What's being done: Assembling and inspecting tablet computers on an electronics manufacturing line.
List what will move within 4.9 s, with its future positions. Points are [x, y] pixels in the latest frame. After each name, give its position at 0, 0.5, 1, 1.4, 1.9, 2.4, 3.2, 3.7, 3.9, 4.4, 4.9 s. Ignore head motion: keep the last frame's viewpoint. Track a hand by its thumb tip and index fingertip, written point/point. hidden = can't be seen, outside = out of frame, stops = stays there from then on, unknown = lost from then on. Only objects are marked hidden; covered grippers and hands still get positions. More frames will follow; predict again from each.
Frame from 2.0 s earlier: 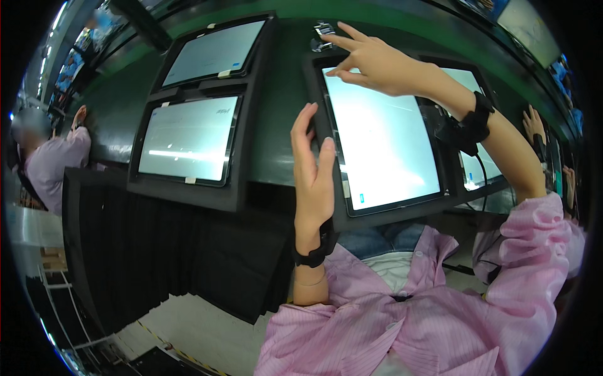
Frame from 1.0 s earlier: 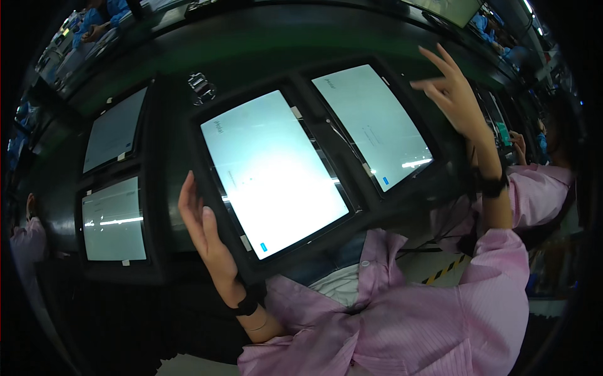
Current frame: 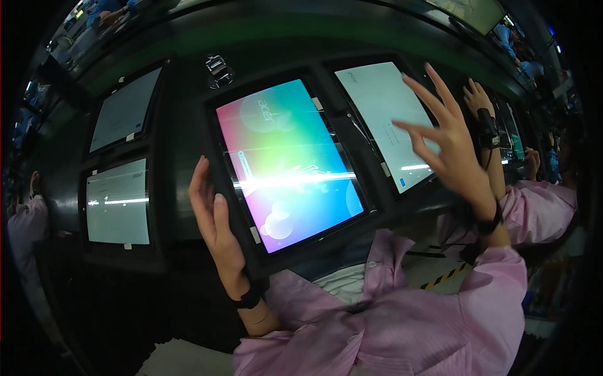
black foam tray: [334, 158] [333, 159] [337, 149] [357, 130] [331, 27] [253, 5] stops
tablet with colorful home screen: [287, 164] [284, 163] [290, 158] [309, 126] [290, 22] [201, 9] stops
tablet with colorful home screen: [388, 122] [392, 121] [397, 113] [405, 103] [380, 29] outside stops
black foam tray: [124, 155] [124, 155] [124, 155] [124, 155] [124, 155] [124, 155] [124, 155] [122, 157] [131, 190] [141, 210] [159, 233]
gray tablet with protective film: [118, 203] [118, 203] [118, 203] [118, 203] [118, 203] [118, 203] [118, 203] [119, 214] [130, 248] [141, 264] [158, 286]
tablet with white setup screen: [126, 108] [126, 108] [126, 108] [126, 108] [126, 108] [126, 108] [126, 108] [120, 119] [128, 145] [139, 164] [162, 187]
left hand: [221, 197]/[204, 163] [223, 196]/[205, 162] [227, 197]/[208, 163] [266, 178]/[255, 140] [256, 171]/[252, 143] [263, 176]/[250, 146] [233, 213]/[216, 194] [155, 258]/[146, 248] [170, 300]/[161, 289] [182, 323]/[180, 318] [201, 346]/[190, 335]
right hand: [419, 134]/[404, 125] [393, 65]/[380, 56] [387, 237]/[381, 237] [385, 209]/[390, 200] [354, 62]/[357, 48] [281, 49]/[275, 25] [198, 78]/[195, 52] [191, 101]/[203, 85] [219, 80]/[213, 53] [214, 72]/[214, 54] [189, 73]/[189, 53]

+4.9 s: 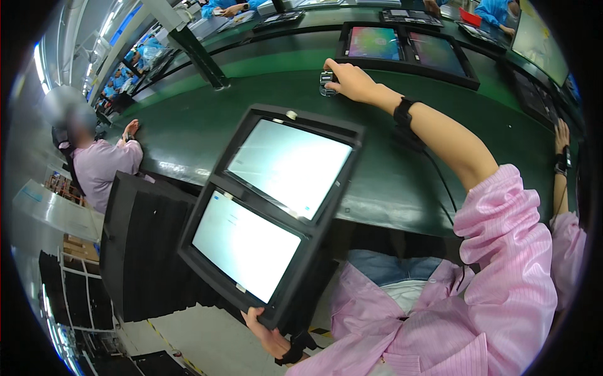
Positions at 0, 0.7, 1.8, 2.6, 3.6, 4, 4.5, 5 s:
black foam tray: [266, 205] [315, 220] [422, 175] stops
gray tablet with protective film: [245, 246] [281, 255] [389, 167] [414, 164] [443, 164] [434, 170] [431, 171] [429, 172]
tablet with white setup screen: [287, 167] [372, 204] [489, 172] stops
left hand: [258, 309]/[251, 298] [261, 322]/[258, 306] [345, 206]/[347, 191] [366, 225]/[358, 209] [397, 245]/[409, 250] [387, 263]/[404, 224] [385, 293]/[408, 242] [384, 296]/[407, 242]
right hand: [329, 86]/[330, 70] [425, 174]/[432, 167] [415, 193]/[430, 155] [448, 172]/[441, 167] [479, 181]/[468, 174] [475, 186]/[463, 180] [476, 197]/[465, 180] [477, 196]/[466, 178]

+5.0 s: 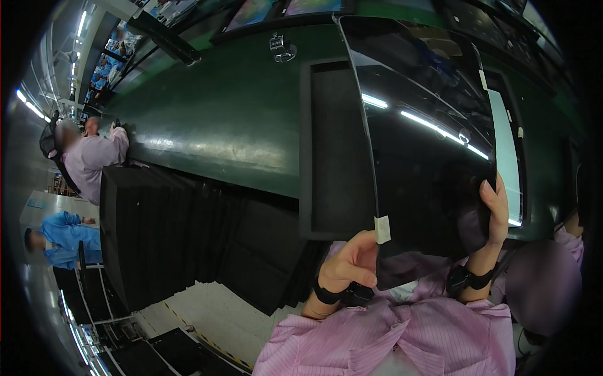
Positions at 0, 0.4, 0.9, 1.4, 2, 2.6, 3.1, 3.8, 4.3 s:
left hand: [361, 297]/[393, 236] [354, 290]/[389, 229] [352, 287]/[389, 225] [351, 287]/[391, 228] [397, 259]/[372, 203] [395, 254]/[370, 206] [408, 258]/[364, 202] [405, 248]/[369, 202] [401, 252]/[370, 201]
right hand: [485, 184]/[473, 157] [482, 175]/[472, 154] [480, 172]/[467, 154] [479, 174]/[467, 154] [482, 159]/[469, 146] stops

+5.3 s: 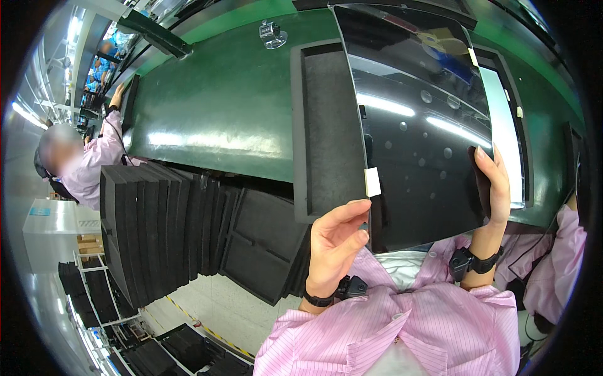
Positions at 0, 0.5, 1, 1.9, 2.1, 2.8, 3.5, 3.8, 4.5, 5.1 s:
gray tablet with protective film: [422, 127] [422, 130] [423, 130] [422, 128] [434, 137] [445, 204] [528, 298] [531, 313] [531, 279] [529, 261]
left hand: [366, 240]/[363, 202] [397, 246]/[369, 198] [389, 246]/[365, 197] [394, 252]/[358, 199] [383, 280]/[348, 198] [332, 171]/[337, 182] outside [508, 325]/[487, 337] [425, 250]/[421, 272] [413, 241]/[412, 270]
right hand: [480, 149]/[470, 133] [481, 144]/[467, 131] [481, 145]/[468, 128] [481, 148]/[468, 128] [491, 172]/[481, 143] [479, 247]/[480, 218] [546, 188]/[519, 205] [545, 166]/[521, 224] [542, 171]/[517, 250] [520, 136]/[509, 229]

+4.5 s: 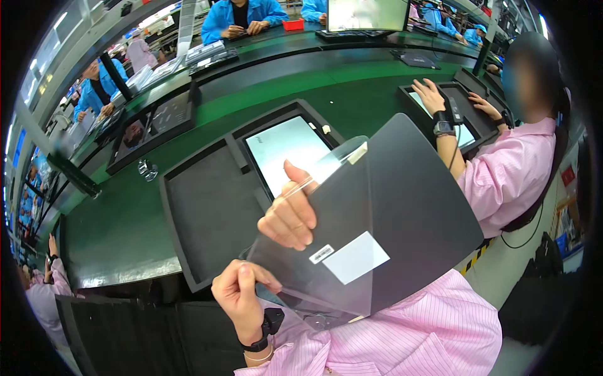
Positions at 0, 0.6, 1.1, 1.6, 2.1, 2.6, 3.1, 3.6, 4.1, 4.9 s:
gray tablet with protective film: [372, 226] [359, 217] [357, 212] [357, 214] [348, 215] [285, 208] [281, 207] [337, 235] [300, 222] [312, 253]
left hand: [244, 261]/[262, 279] [220, 255]/[244, 277] [220, 257]/[246, 279] [230, 266]/[253, 287] [216, 251]/[238, 270] [204, 253]/[220, 261] [186, 257]/[204, 266] [164, 253]/[192, 265] [207, 349]/[224, 332] [243, 222]/[272, 232]
right hand: [291, 162]/[316, 220] [263, 159]/[289, 213] [269, 162]/[296, 217] [274, 163]/[304, 215] [275, 171]/[290, 204] [264, 201]/[259, 208] [256, 198]/[255, 210] [271, 92]/[278, 150] [271, 95]/[268, 142] [271, 102]/[268, 162]

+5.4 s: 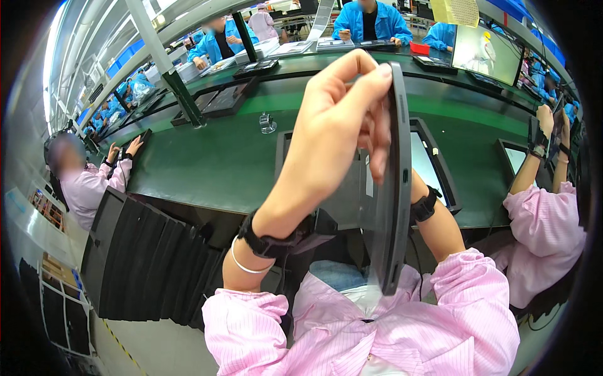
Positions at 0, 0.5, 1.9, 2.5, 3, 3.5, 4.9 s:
gray tablet with protective film: [394, 179] [376, 178] [277, 172] [295, 181] [341, 198] [355, 179] [300, 231]
left hand: [387, 71]/[385, 98] [376, 73]/[370, 101] [170, 168]/[208, 162] [190, 138]/[223, 149] [237, 89]/[267, 117] [248, 72]/[272, 97] [222, 152]/[227, 144]
right hand: [380, 95]/[358, 110] [367, 87]/[349, 114] [343, 205]/[333, 180] [401, 203]/[406, 194] [369, 120]/[370, 128] [370, 115]/[370, 123] [314, 105]/[318, 108]

